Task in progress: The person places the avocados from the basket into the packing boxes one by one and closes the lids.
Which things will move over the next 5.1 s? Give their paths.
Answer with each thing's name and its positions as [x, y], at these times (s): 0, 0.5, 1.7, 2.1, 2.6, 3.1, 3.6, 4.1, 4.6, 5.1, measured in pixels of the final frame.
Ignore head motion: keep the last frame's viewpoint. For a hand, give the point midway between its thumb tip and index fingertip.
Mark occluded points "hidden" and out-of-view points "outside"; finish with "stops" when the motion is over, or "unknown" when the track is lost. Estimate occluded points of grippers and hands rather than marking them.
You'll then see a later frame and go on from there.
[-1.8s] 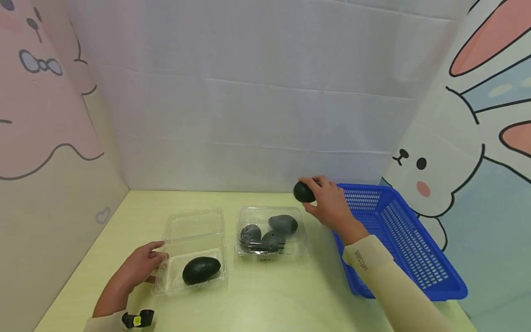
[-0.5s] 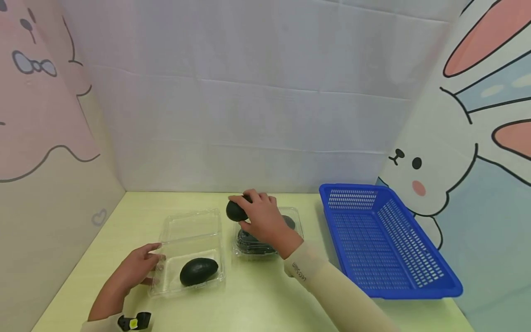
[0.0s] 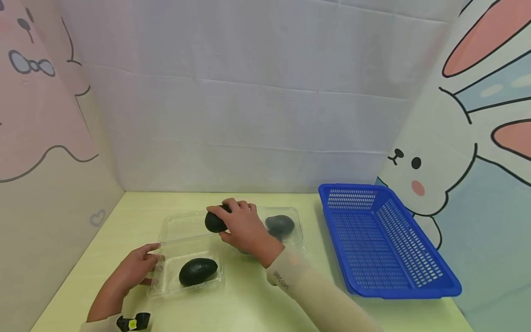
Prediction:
dark green avocado: [217, 219] [200, 233] [195, 247] [189, 250] [190, 251] [191, 254] [193, 257] stops
right hand: [212, 221] [195, 235] [191, 247] [186, 251] [190, 250] [189, 252] [183, 256] [183, 258] [192, 253] [215, 227]

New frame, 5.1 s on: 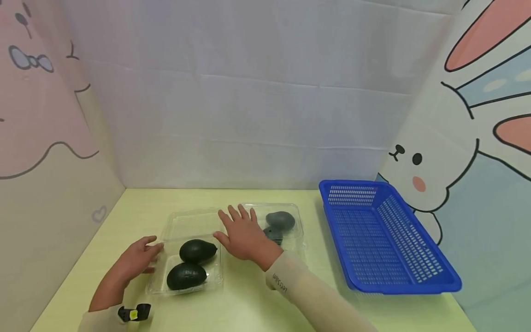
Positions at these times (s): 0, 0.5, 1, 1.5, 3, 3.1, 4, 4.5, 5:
clear plastic clamshell box: [189, 257] [189, 257] [191, 258] [191, 257] [187, 252] [188, 253] [186, 262] [185, 266] [186, 268]
left hand: [158, 241] [159, 235] [164, 234] [164, 234] [149, 228] [148, 228] [142, 246] [141, 254] [141, 262]
right hand: [215, 223] [211, 229] [210, 232] [207, 232] [211, 221] [211, 222] [211, 257] [214, 276] unknown

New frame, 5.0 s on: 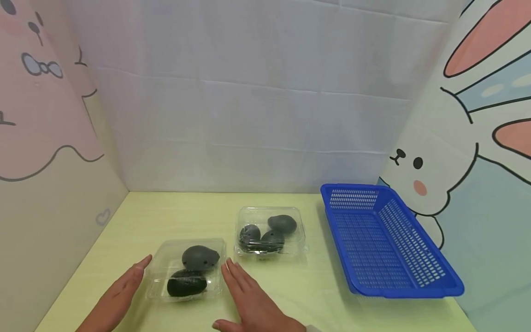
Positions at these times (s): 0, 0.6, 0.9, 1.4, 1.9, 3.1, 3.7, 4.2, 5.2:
left hand: [145, 263] [151, 272] [151, 276] [150, 281] [148, 281] [155, 287] stops

